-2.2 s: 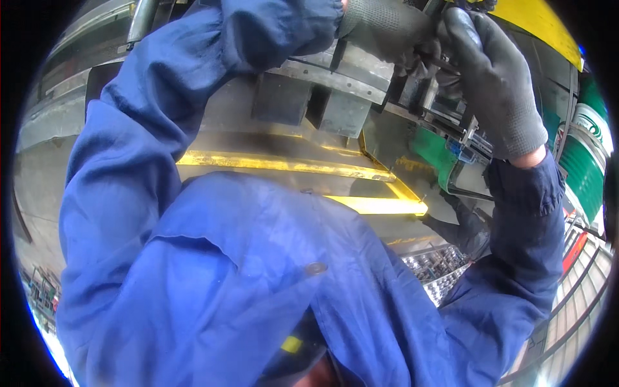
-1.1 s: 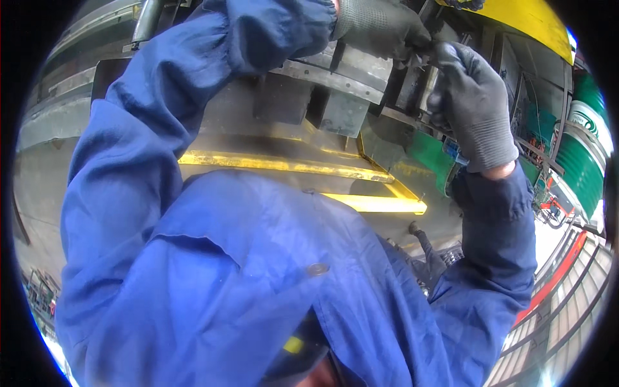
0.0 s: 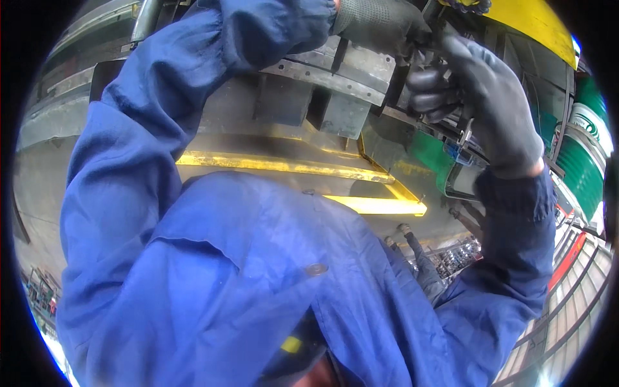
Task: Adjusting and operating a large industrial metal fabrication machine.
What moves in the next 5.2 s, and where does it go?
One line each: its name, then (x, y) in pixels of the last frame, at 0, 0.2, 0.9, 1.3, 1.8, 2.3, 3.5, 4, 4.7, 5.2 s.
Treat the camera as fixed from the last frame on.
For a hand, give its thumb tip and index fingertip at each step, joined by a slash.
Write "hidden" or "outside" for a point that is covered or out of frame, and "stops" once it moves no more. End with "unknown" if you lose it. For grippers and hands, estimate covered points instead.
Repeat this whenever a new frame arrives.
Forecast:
large L-shaped steel hex key: (435, 58) (443, 70) (440, 60) (437, 65) (439, 58) (439, 62) (466, 94) (442, 211) (465, 39) (462, 37)
left hand: (423, 57)/(429, 62) (421, 65)/(422, 71) (411, 63)/(419, 72) (410, 62)/(419, 73) (410, 61)/(419, 69) (411, 66)/(421, 75) (424, 95)/(443, 101) (417, 202)/(426, 206) (436, 43)/(444, 43) (425, 34)/(442, 39)
right hand: (441, 64)/(430, 42) (448, 84)/(443, 53) (447, 17)/(439, 45) (442, 35)/(438, 42) (469, 64)/(447, 40) (469, 74)/(472, 50) (482, 117)/(486, 91) (454, 228)/(470, 215) (491, 60)/(495, 57) (483, 55)/(483, 53)

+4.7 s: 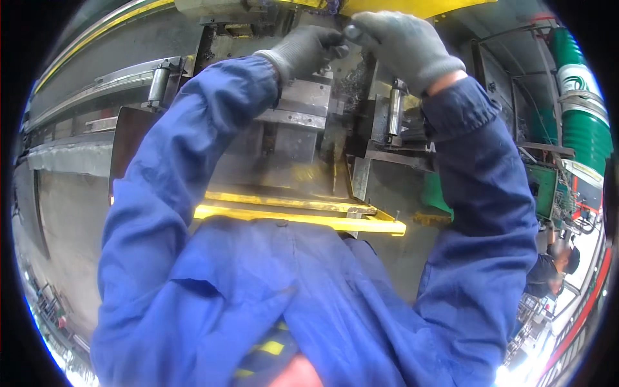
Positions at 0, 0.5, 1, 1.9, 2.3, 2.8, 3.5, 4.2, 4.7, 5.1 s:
large L-shaped steel hex key: (348, 35) (351, 36) (348, 38) (349, 38) (342, 37) hidden hidden hidden (349, 47) (345, 48)
left hand: (340, 54)/(349, 51) (333, 52)/(350, 49) (332, 54)/(347, 52) (326, 63)/(341, 61) (335, 58)/(343, 59) (340, 61)/(349, 58) (329, 71)/(339, 64) (342, 68)/(350, 64) (324, 65)/(331, 57) (339, 58)/(344, 54)
right hand: (363, 33)/(366, 29) (358, 35)/(362, 34) (353, 42)/(357, 46) (365, 24)/(352, 39) (363, 40)/(370, 48) (334, 44)/(327, 41) (333, 56)/(343, 61) (375, 52)/(366, 49) (385, 93)/(376, 88) (336, 61)/(330, 58)

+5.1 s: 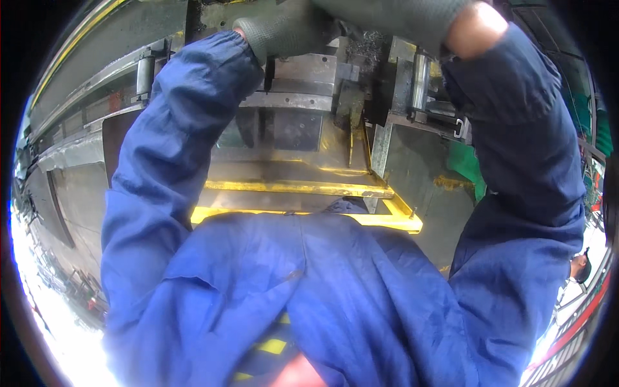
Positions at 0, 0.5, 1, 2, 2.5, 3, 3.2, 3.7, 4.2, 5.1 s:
large L-shaped steel hex key: (349, 8) (342, 9) (334, 11) (345, 9) (350, 9) hidden hidden hidden hidden hidden
left hand: (343, 21)/(350, 15) (335, 26)/(348, 13) (330, 43)/(346, 31) (344, 12)/outside (324, 32)/(336, 18) (345, 32)/(355, 21) (343, 30)/(355, 20) (345, 27)/(357, 16) (343, 38)/(363, 32) (335, 39)/(348, 34)
right hand: (337, 28)/(328, 24) (381, 30)/(373, 25) (384, 14)/(377, 9) outside (347, 23)/(343, 24) outside outside (388, 24)/(383, 18) (385, 15)/(362, 8) (325, 21)/(319, 20)

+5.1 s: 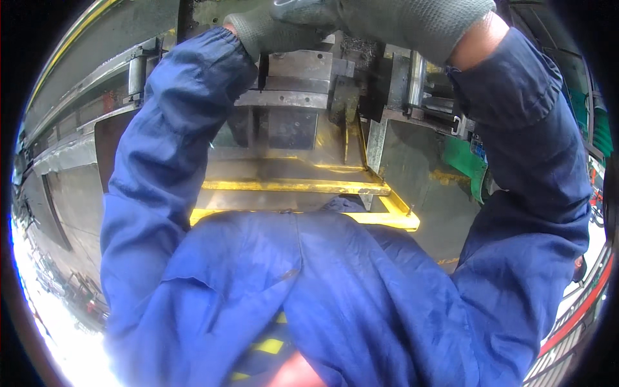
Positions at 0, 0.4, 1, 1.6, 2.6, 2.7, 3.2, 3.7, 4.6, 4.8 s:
large L-shaped steel hex key: hidden hidden hidden (382, 66) hidden hidden (360, 39) (294, 70) (298, 80) (383, 66)
left hand: (329, 36)/(342, 30) (320, 41)/(338, 33) (337, 25)/(355, 25) (384, 117)/(390, 110) (348, 169)/(349, 161) (350, 168)/(351, 160) (354, 172)/(354, 163) (360, 186)/(361, 178) (349, 187)/(355, 174) (350, 187)/(353, 176)
right hand: (319, 18)/(313, 17) (300, 21)/(305, 26) (328, 9)/(329, 24) (363, 35)/(373, 33) (352, 26)/(340, 20) (355, 27)/(345, 22) (364, 49)/(374, 53) (285, 66)/(270, 86) (291, 59)/(289, 68) (363, 60)/(358, 54)

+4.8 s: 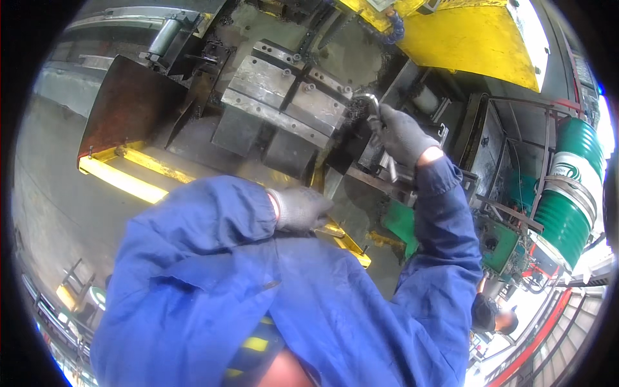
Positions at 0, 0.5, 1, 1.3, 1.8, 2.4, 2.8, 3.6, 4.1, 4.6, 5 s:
large L-shaped steel hex key: (381, 131) (376, 97) (375, 88) (369, 82) (378, 111) (309, 113) (299, 84) (369, 105) (377, 92) (369, 88) (366, 88)
right hand: (369, 121)/(364, 115) (386, 104)/(376, 91) (384, 94)/(380, 93) (381, 84)/(377, 84) (375, 117)/(376, 120) (306, 102)/(288, 110) (300, 70)/(284, 72) (369, 116)/(360, 103) (381, 101)/(376, 91) (375, 92)/(370, 84) (375, 93)/(369, 88)

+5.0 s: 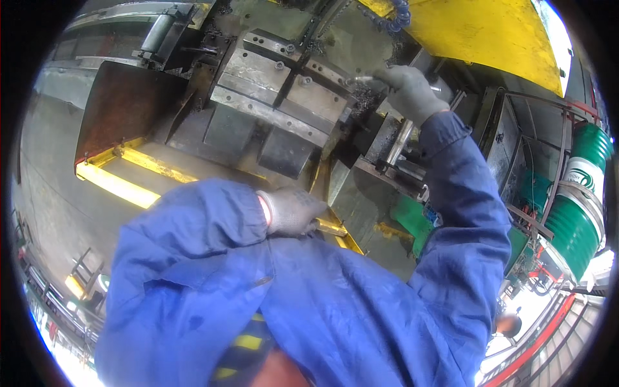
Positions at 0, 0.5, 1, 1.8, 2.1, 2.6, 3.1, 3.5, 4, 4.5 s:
large L-shaped steel hex key: (372, 79) (389, 87) (360, 119) (297, 79) (317, 89) (395, 96) (388, 75) (383, 73) (386, 86) (385, 100)
right hand: (382, 86)/(375, 80) (383, 86)/(378, 80) (352, 121)/(344, 134) (297, 65)/(277, 69) (311, 107)/(302, 99) (406, 104)/(394, 88) (401, 81)/(387, 69) (403, 76)/(383, 62) (401, 89)/(383, 73) (397, 109)/(384, 90)

